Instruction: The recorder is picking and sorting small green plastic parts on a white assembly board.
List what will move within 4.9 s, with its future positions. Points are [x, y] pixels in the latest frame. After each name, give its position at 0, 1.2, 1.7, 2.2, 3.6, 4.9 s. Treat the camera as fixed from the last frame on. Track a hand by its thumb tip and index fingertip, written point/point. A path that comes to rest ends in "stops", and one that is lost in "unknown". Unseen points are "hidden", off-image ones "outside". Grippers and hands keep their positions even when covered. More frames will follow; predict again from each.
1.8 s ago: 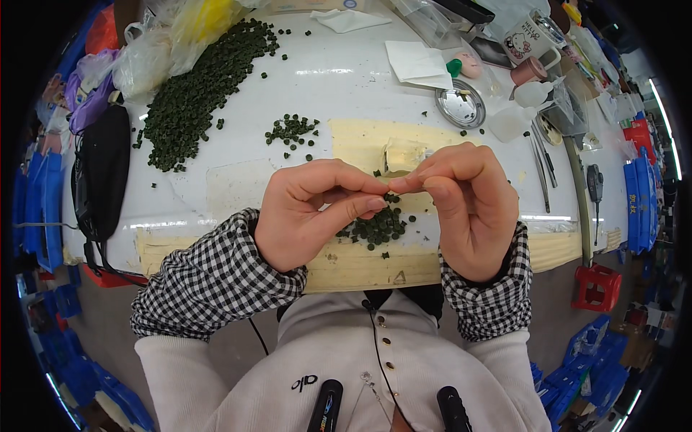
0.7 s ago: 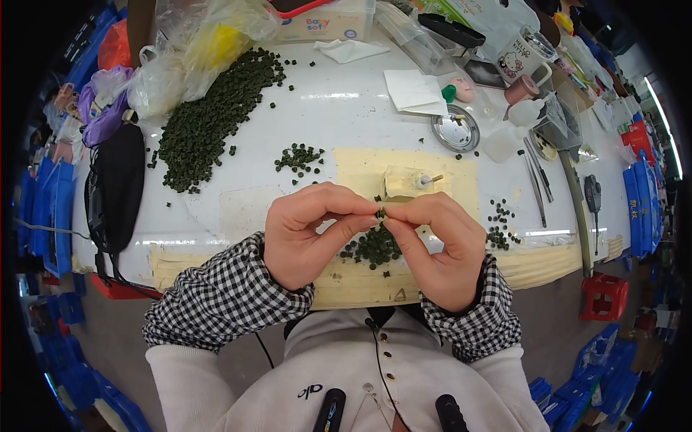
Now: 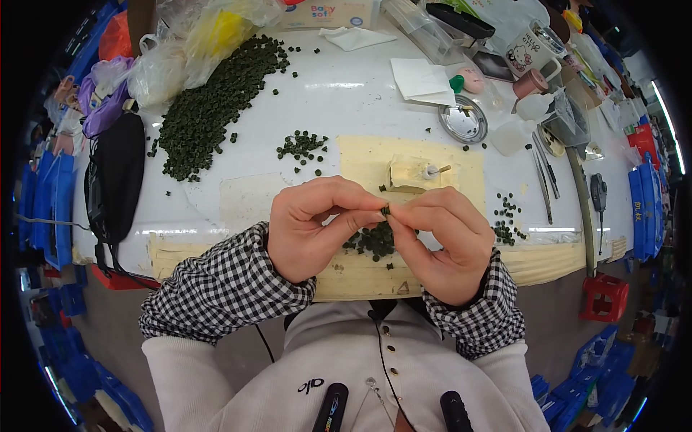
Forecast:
small dark green plastic part: [385, 211] [384, 191] [385, 194] [383, 197] hidden hidden
left hand: [367, 217]/[380, 206] [366, 211]/[381, 186] [364, 214]/[378, 193] [370, 213]/[377, 195] [387, 244]/[401, 212] [337, 204]/[339, 199]
right hand: [401, 222]/[400, 208] [395, 217]/[391, 186] [401, 218]/[391, 189] [399, 221]/[390, 192] [487, 236]/[492, 223] [466, 236]/[468, 224]

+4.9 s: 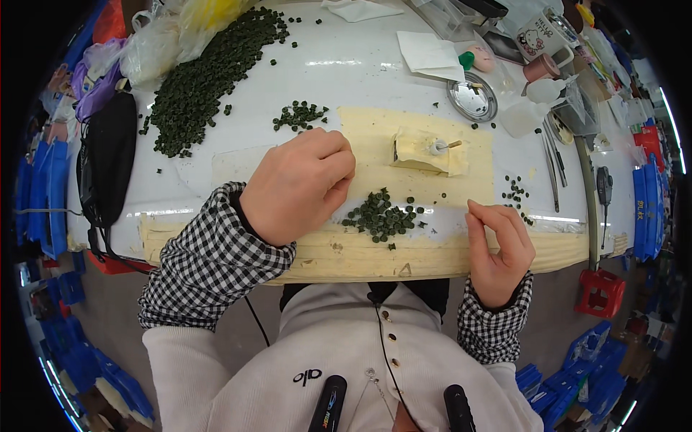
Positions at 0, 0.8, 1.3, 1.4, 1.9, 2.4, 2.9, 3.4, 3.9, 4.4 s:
small dark green plastic part: hidden [395, 189] [397, 199] [397, 199] [401, 203] [392, 188] [392, 183] stops
tiny dark green plastic cap: hidden [426, 200] [404, 200] [404, 200] [404, 203] [394, 188] [395, 183] stops
left hand: [337, 178]/[339, 174] [382, 191]/[395, 179] [380, 206]/[385, 191] [381, 209]/[386, 193] [381, 217]/[389, 198] [374, 199]/[381, 184] [374, 195]/[382, 177] [370, 193]/[385, 176] stops
right hand: [472, 218]/[475, 205] [426, 214]/[426, 192] [407, 211]/[409, 193] [406, 211]/[408, 194] [406, 214]/[406, 197] [403, 219]/[393, 181] [408, 215]/[398, 178] [406, 215]/[397, 181] [408, 213]/[402, 177] [460, 150]/[462, 138]

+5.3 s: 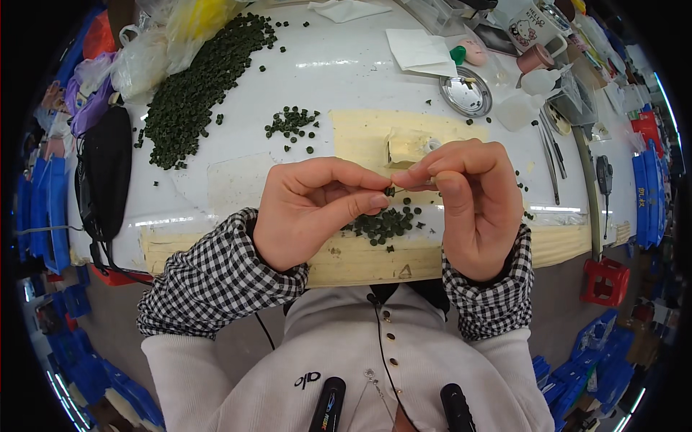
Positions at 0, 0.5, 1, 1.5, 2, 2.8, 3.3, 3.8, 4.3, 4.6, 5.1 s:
thin glue applicator with a brown handle: [432, 179] [461, 151] [444, 150] stops
small dark green plastic part: [387, 187] [388, 190] [379, 178] [376, 171] [377, 175] [378, 179] [386, 173] [391, 169] [380, 178] stops
tiny dark green plastic cap: [389, 187] [390, 190] [381, 178] [379, 171] [379, 175] [380, 179] [388, 173] [394, 168] [383, 177] stops
right hand: [445, 174]/[437, 167] [479, 148]/[479, 145] [451, 148]/[460, 127] [398, 206]/[386, 169] [395, 213]/[383, 173] [395, 212]/[384, 172] [397, 206]/[388, 166] [404, 204]/[397, 165] [398, 208]/[387, 174] stops

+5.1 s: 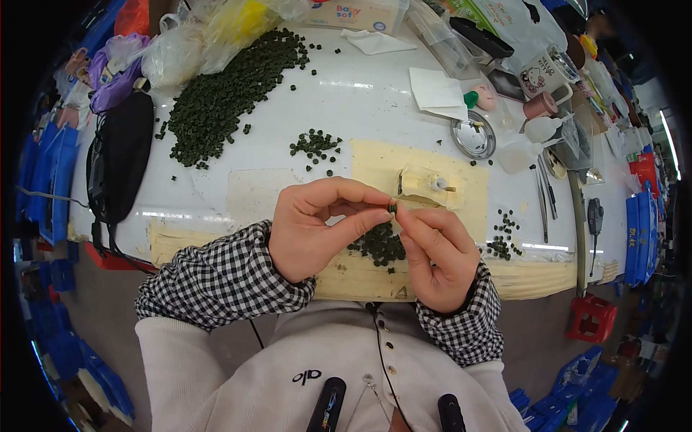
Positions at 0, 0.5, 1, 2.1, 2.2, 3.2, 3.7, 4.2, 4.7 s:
small dark green plastic part: [393, 208] [391, 207] [392, 209] [393, 197] [392, 198] [388, 209] [384, 205] [377, 206] [387, 204]
tiny dark green plastic cap: [395, 208] [393, 207] [394, 209] [395, 197] [394, 198] [390, 209] [386, 205] [379, 206] [389, 204]
left hand: [377, 219]/[384, 202] [371, 216]/[382, 201] [370, 219]/[385, 204] [372, 237]/[390, 193] [371, 238]/[389, 192] [373, 222]/[380, 204] [362, 219]/[374, 202] [367, 216]/[366, 204] [370, 216]/[377, 201]
right hand: [403, 236]/[399, 205] [403, 236]/[399, 206] [402, 237]/[400, 207] [401, 230]/[396, 194] [402, 231]/[396, 194] [401, 238]/[396, 202] [396, 237]/[391, 203] [391, 241]/[383, 207] [396, 238]/[393, 203]

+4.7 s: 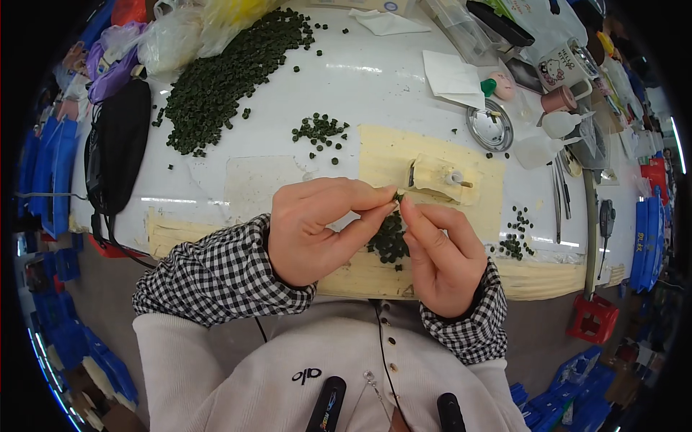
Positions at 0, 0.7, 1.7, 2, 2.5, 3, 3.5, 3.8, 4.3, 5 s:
small dark green plastic part: [397, 198] [397, 203] [371, 207] [364, 208] [364, 208] [364, 208] [364, 208] [364, 208] hidden hidden
tiny dark green plastic cap: [399, 198] [400, 203] [372, 207] [365, 208] [365, 208] [365, 208] [365, 208] [365, 208] hidden hidden
left hand: [378, 211]/[386, 194] [378, 215]/[384, 197] [363, 217]/[376, 202] [344, 201]/[344, 188] [347, 196]/[342, 191] [357, 198]/[363, 187] [357, 199]/[365, 189] [356, 199]/[364, 191] [368, 219]/[383, 209] [379, 209]/[391, 196]
right hand: [405, 234]/[404, 198] [412, 234]/[409, 198] [429, 233]/[430, 203] [426, 235]/[429, 206] [465, 249]/[473, 223] [483, 429]/[346, 410] outside outside [520, 239]/[526, 233] [511, 228]/[516, 226]

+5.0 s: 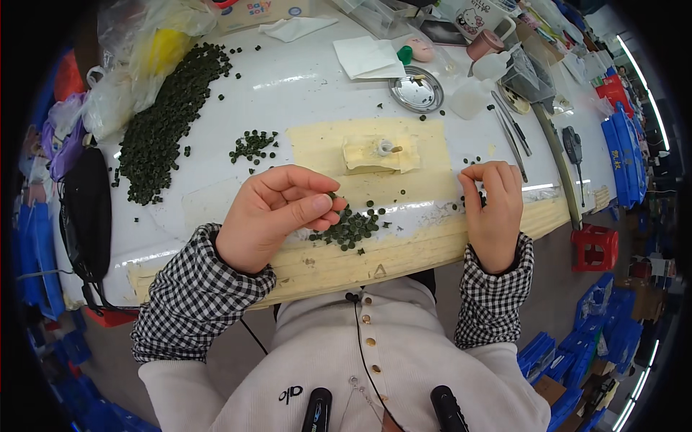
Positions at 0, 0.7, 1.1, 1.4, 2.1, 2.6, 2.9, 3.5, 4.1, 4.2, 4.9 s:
small dark green plastic part: [331, 195] [339, 204] [335, 192] [332, 192] [329, 185] [329, 190] [328, 190] [323, 184] [321, 185] [321, 187] [323, 182]
tiny dark green plastic cap: hidden hidden [339, 191] [334, 191] [333, 184] [331, 190] [331, 189] [325, 184] stops
left hand: [319, 201]/[329, 186] [323, 207]/[336, 197] [317, 194]/[330, 189] [314, 192]/[328, 189] [317, 199]/[323, 180] [318, 202]/[323, 188] [316, 203]/[324, 185] [312, 200]/[315, 181] [311, 200]/[316, 182] [311, 201]/[315, 182] [313, 196]/[317, 176]
right hand: [467, 180]/[471, 176] [352, 207]/[353, 190] [354, 211]/[340, 186] [350, 213]/[335, 190] [348, 210]/[335, 184] [345, 215]/[331, 189] [345, 214]/[331, 188] [392, 321]/[352, 311] outside/[409, 431] outside/[419, 424] [403, 160]/[407, 144]

